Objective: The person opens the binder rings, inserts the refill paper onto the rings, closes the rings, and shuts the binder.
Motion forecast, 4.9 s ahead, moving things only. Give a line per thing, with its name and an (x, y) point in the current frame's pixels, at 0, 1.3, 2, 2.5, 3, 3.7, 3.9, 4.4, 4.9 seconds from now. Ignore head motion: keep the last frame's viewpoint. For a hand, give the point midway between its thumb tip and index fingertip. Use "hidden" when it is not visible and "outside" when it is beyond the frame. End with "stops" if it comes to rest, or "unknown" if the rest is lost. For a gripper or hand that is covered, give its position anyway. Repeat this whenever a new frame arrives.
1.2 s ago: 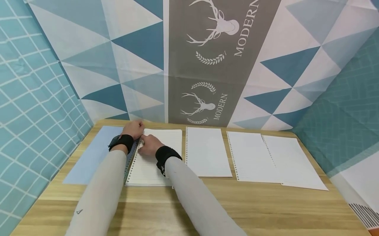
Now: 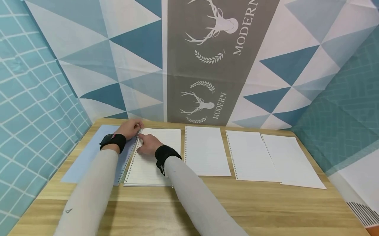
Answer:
right hand: (132, 143) (132, 144) (133, 147) (133, 143) (137, 135) (136, 136) stops

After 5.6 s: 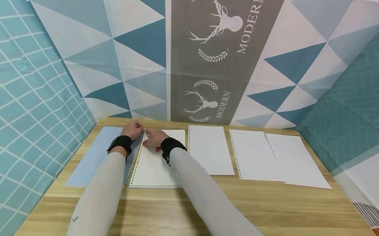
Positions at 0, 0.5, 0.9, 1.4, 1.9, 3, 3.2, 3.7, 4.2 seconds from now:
left hand: (137, 129) (138, 129) (137, 132) (141, 136) (141, 134) (142, 133) (143, 133) (144, 131) (141, 133)
right hand: (139, 137) (137, 137) (138, 140) (139, 155) (144, 179) (147, 182) stops

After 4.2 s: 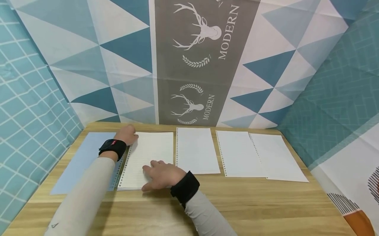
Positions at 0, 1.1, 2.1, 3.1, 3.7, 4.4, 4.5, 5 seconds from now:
left hand: (129, 136) (130, 133) (128, 134) (121, 156) (126, 158) (128, 157) (128, 157) (132, 155)
right hand: (137, 182) (139, 184) (148, 179) (198, 156) (200, 157) (200, 156) (201, 155) (204, 156)

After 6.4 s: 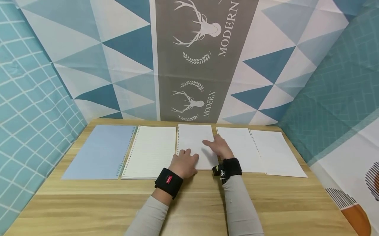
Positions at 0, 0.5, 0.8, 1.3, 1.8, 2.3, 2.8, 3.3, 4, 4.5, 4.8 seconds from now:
white hole-punched refill paper: (197, 147) (197, 146) (197, 145) (197, 146) (197, 145) (199, 141) (200, 138) (202, 134) (202, 129) (201, 129) (198, 129)
left hand: (193, 167) (194, 166) (194, 166) (194, 166) (194, 165) (197, 158) (195, 147) (190, 138) (186, 132) (181, 130) (178, 129)
right hand: (206, 140) (213, 134) (213, 134) (211, 141) (211, 144) (212, 142) (213, 141) (215, 138) (217, 133) (215, 133) (212, 133)

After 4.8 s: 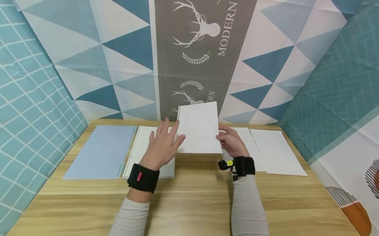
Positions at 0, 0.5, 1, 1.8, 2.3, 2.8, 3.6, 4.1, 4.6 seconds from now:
white hole-punched refill paper: (198, 128) (195, 129) (191, 129) (186, 130) (183, 129) (180, 129) (173, 131) (168, 132) (163, 133)
right hand: (212, 132) (209, 132) (205, 131) (200, 131) (197, 131) (194, 131) (187, 134) (183, 135) (178, 137)

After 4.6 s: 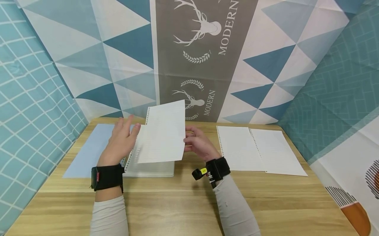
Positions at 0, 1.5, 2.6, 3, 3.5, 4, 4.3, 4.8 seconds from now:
white hole-punched refill paper: (163, 132) (156, 135) (152, 140) (152, 140) stops
right hand: (178, 136) (172, 138) (167, 141) (166, 142) (165, 143) stops

